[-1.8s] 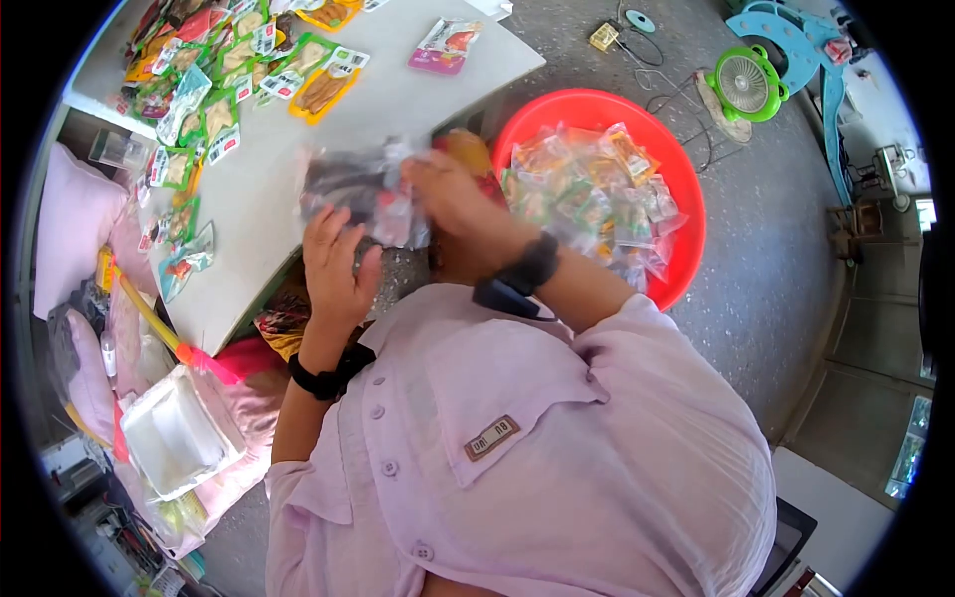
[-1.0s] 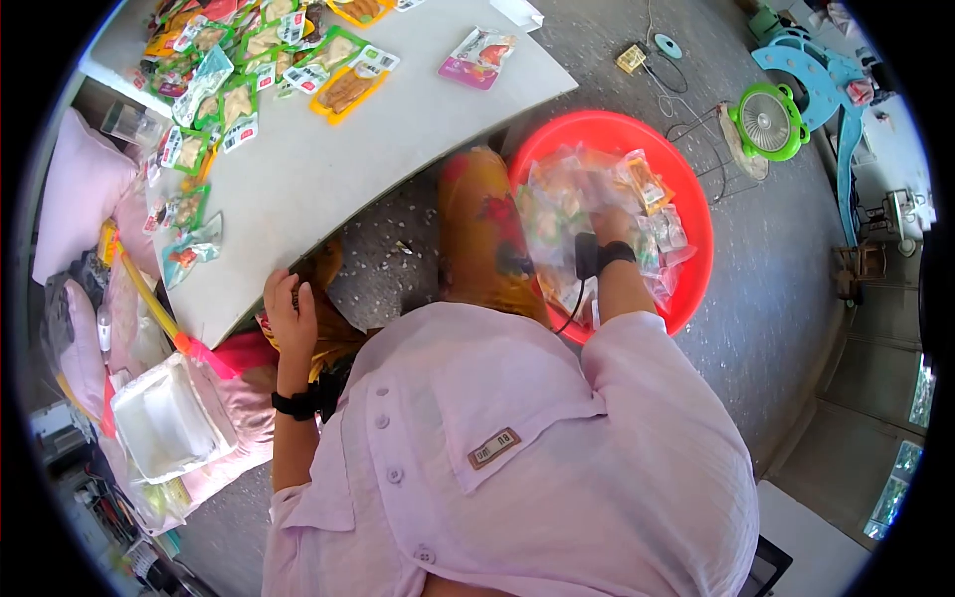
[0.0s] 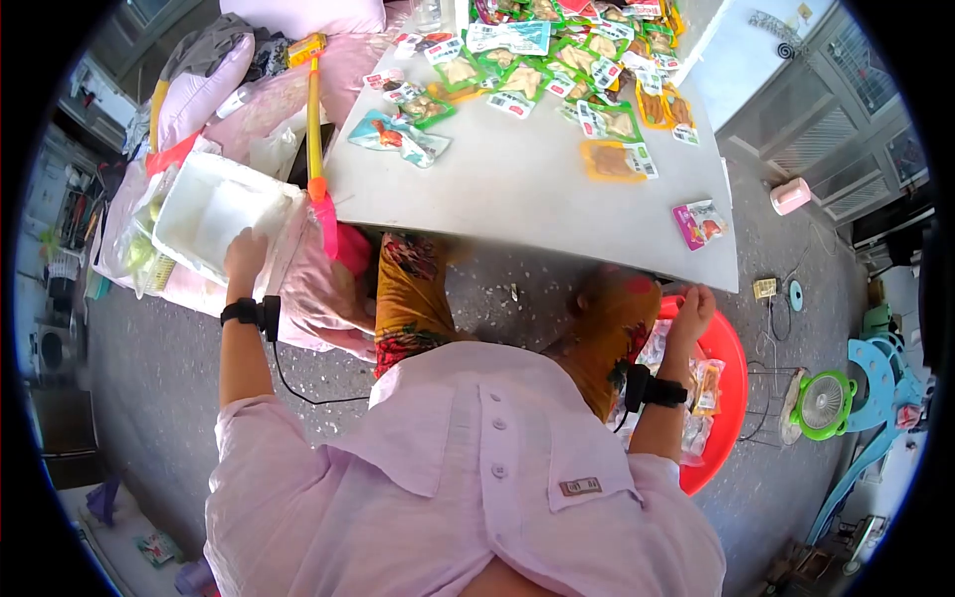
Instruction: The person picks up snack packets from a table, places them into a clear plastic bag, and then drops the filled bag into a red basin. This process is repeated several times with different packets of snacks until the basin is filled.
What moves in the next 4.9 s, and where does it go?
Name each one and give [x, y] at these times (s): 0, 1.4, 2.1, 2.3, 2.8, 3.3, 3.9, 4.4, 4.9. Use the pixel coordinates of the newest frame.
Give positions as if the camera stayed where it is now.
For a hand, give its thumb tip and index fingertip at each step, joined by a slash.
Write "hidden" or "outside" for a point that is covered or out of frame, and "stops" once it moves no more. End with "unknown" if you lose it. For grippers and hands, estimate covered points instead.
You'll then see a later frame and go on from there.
clear plastic bag: hidden [309, 175] [486, 184] [501, 167] [510, 162] [508, 166] [517, 175] [530, 180] [525, 175]
orange snack packet: [618, 161] [618, 161] [618, 161] [618, 161] [612, 161] [614, 173] [594, 224] [590, 209] [532, 189]
left hand: [259, 234]/[248, 230] [337, 194]/[331, 197] [519, 197]/[512, 194] [523, 209]/[515, 198] [534, 214]/[521, 197] [534, 215]/[521, 204] [541, 212]/[533, 207] [551, 215]/[554, 204] [546, 221]/[549, 217]
right hand: [694, 290]/[694, 285] [596, 238]/[596, 230] [546, 194]/[538, 201] [541, 186]/[537, 191] [648, 160]/[664, 162] [638, 188]/[639, 180] [622, 242]/[624, 227] [608, 230]/[610, 217] [572, 216]/[568, 219]

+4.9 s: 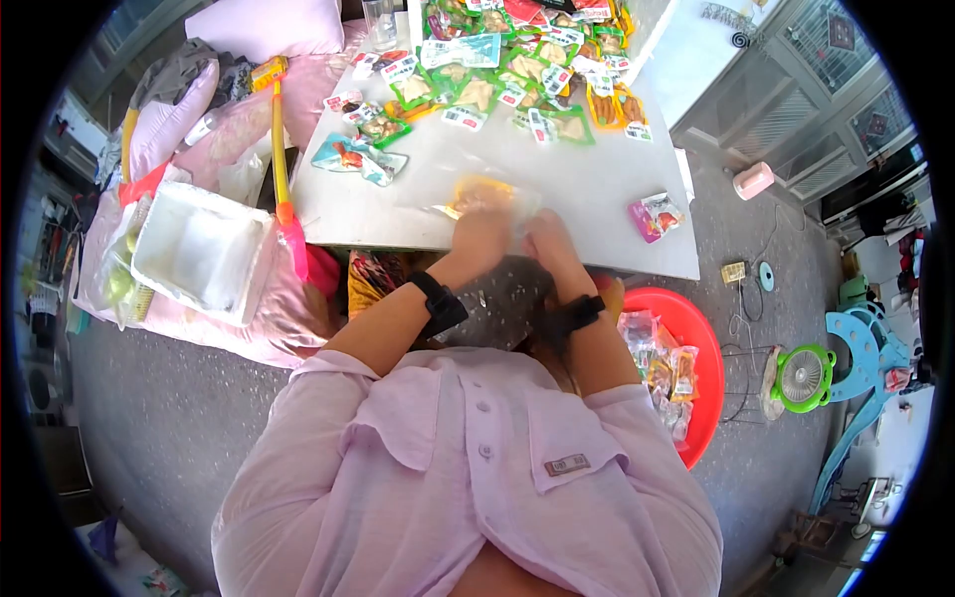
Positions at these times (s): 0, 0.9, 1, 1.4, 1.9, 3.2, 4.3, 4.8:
clear plastic bag: [477, 187] [471, 181] [470, 179] [468, 174] [471, 174] [460, 197] [456, 197] [461, 204]
orange snack packet: [486, 199] [471, 183] [470, 183] [470, 179] [474, 180] [477, 192] stops
orange snack packet: [413, 112] [413, 112] [413, 112] [415, 107] [420, 108] [532, 283] [544, 232] [473, 216]
left hand: [502, 228]/[504, 224] [450, 167]/[449, 153] [429, 146]/[427, 131] [417, 120]/[411, 106] [408, 121]/[415, 117] [500, 310]/[504, 302] [493, 219]/[489, 219] [507, 236]/[502, 231]
right hand: [525, 221]/[523, 224] [537, 209]/[536, 200] [532, 210]/[532, 201] [533, 209]/[533, 201] [533, 210]/[533, 199] [567, 282]/[548, 265] [560, 244]/[559, 226] [513, 232]/[506, 221]

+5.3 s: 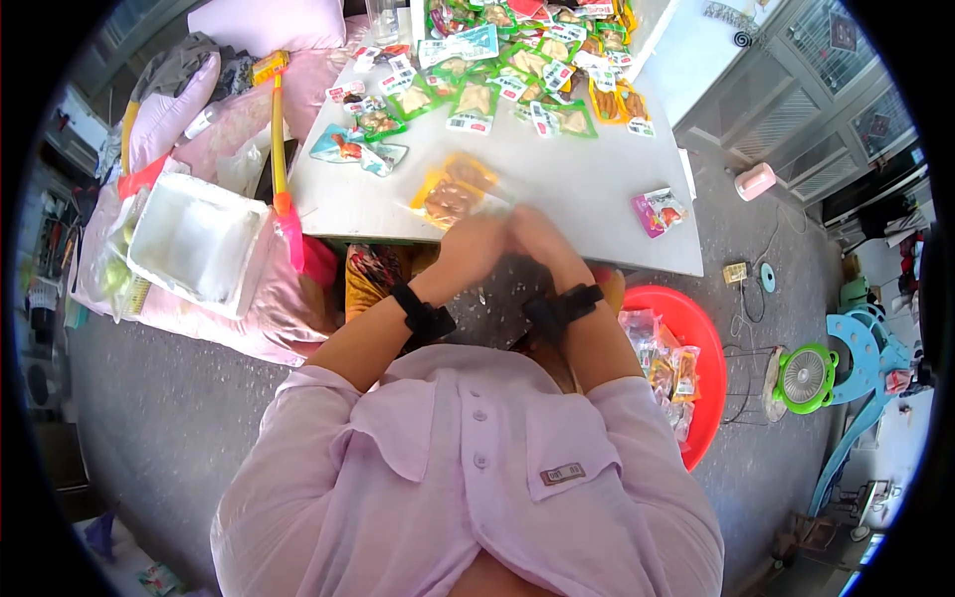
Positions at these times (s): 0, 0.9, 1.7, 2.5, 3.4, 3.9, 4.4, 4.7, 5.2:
clear plastic bag: [458, 190] [471, 166] [463, 178] [463, 195] stops
orange snack packet: [448, 203] [450, 179] [440, 189] [454, 206] [454, 206] [448, 203] [446, 203] [446, 204] [430, 204]
orange snack packet with white top: [606, 99] [606, 95] [597, 123] [544, 226] [538, 282] [558, 249] [547, 243] [542, 235] [479, 209]
left hand: [505, 237]/[500, 228] [498, 234]/[490, 203] [496, 235]/[489, 207] [534, 248]/[535, 231] [528, 262]/[530, 252] [500, 231]/[494, 229] [500, 228]/[495, 227] [500, 233]/[495, 233] [504, 243]/[508, 226]
right hand: [508, 227]/[502, 230] [594, 113]/[607, 104] [612, 140]/[608, 139] [571, 248]/[563, 243] [568, 284]/[556, 269] [584, 257]/[584, 245] [572, 248]/[573, 241] [565, 239]/[565, 232] [524, 229]/[522, 230]

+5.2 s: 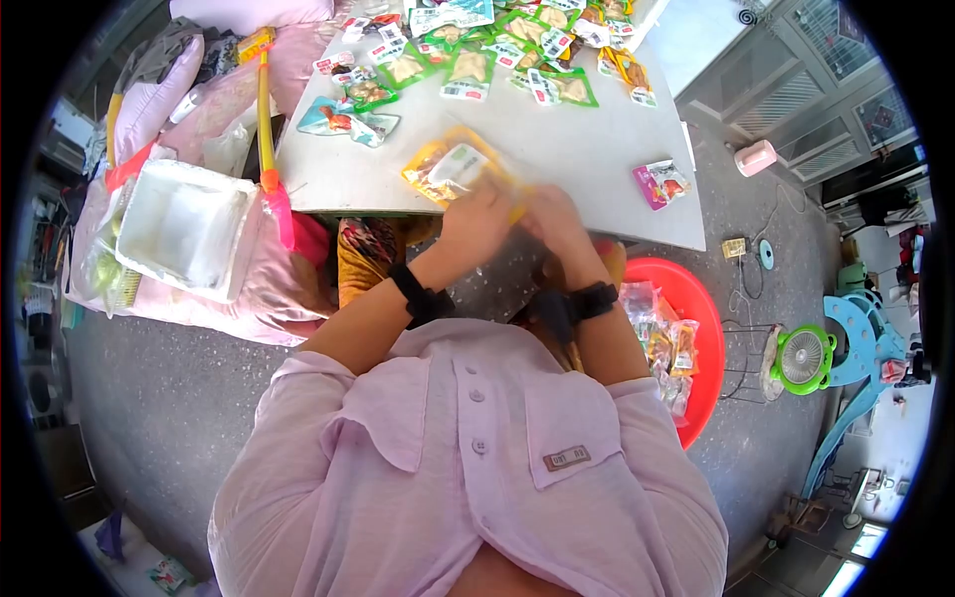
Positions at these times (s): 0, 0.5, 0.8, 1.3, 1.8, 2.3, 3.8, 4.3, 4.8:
clear plastic bag: [460, 169] [461, 169] [464, 171] [463, 172] [493, 181] [518, 233] [615, 391] hidden hidden
orange snack packet with white top: [476, 179] [452, 170] [480, 167] [478, 166] [492, 192] [511, 231] hidden hidden hidden
left hand: [502, 214]/[506, 197] [501, 224]/[501, 219] [498, 221]/[497, 218] [484, 234]/[492, 218] [473, 171]/[478, 164] [501, 181]/[503, 183] [437, 195]/[435, 185] [354, 192]/[351, 181] [215, 237]/[206, 231]
right hand: [523, 199]/[521, 200] [511, 204]/[507, 206] [507, 217]/[510, 217] [518, 207]/[513, 204] [532, 178]/[535, 155] [546, 206]/[551, 200] [622, 407]/[619, 409] [626, 252]/[626, 248] [585, 239]/[587, 233]

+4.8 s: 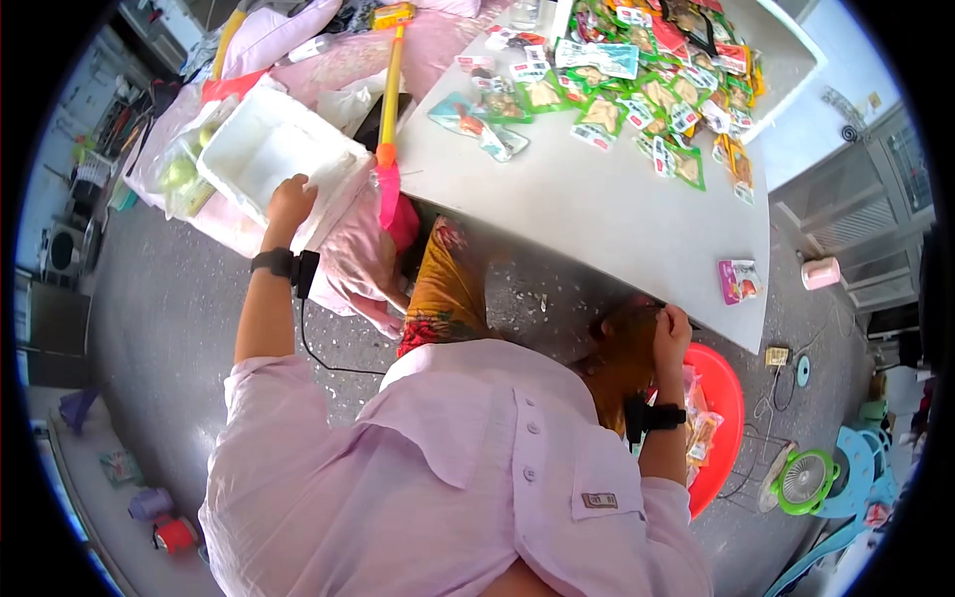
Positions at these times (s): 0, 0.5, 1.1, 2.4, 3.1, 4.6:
clear plastic bag: hidden [314, 194] [337, 169] [549, 199] [548, 201] [562, 171]
left hand: [313, 187]/[303, 177] [296, 182]/[295, 181] [325, 157]/[324, 168] [588, 226]/[586, 231] [587, 233]/[585, 233] [580, 205]/[583, 190]
right hand: [662, 313]/[665, 308] [660, 313]/[664, 308] [661, 292]/[664, 286] [594, 217]/[587, 218] [592, 222]/[586, 228] [624, 189]/[623, 193]

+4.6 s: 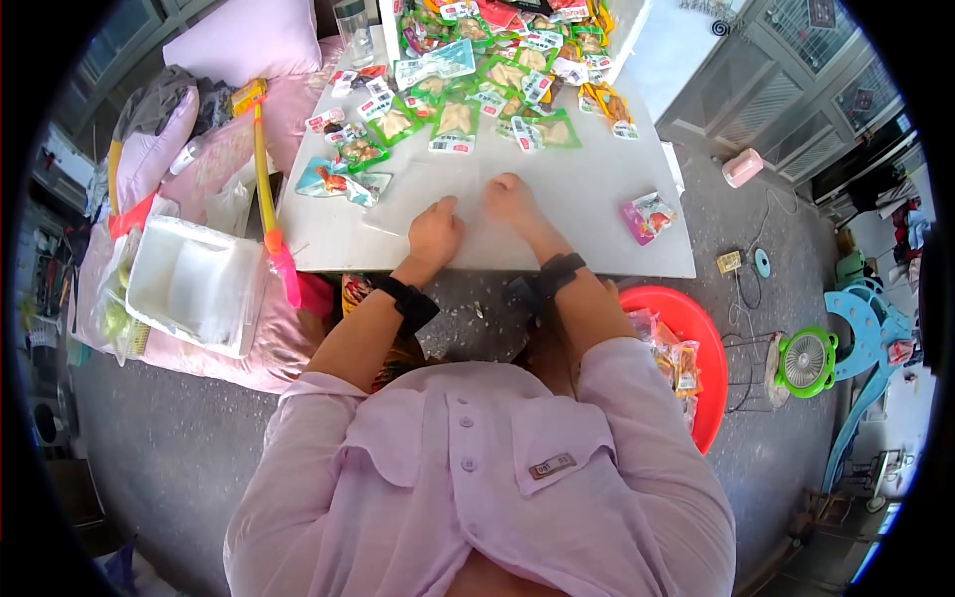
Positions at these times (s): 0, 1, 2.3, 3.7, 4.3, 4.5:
clear plastic bag: [425, 194] [427, 196] [442, 215] [446, 216] [462, 216] [465, 216]
green snack packet: [546, 133] [555, 149] [532, 232] [537, 240] [499, 232] [494, 223]
left hand: [453, 218]/[451, 202] [461, 222]/[458, 214] [482, 234]/[478, 221] [493, 243]/[494, 228] [501, 257]/[505, 244] [503, 259]/[507, 247]
right hand: [489, 185]/[491, 188] [580, 163]/[577, 154] [573, 236]/[561, 230] [556, 239]/[555, 227] [536, 248]/[534, 247] [532, 237]/[533, 238]

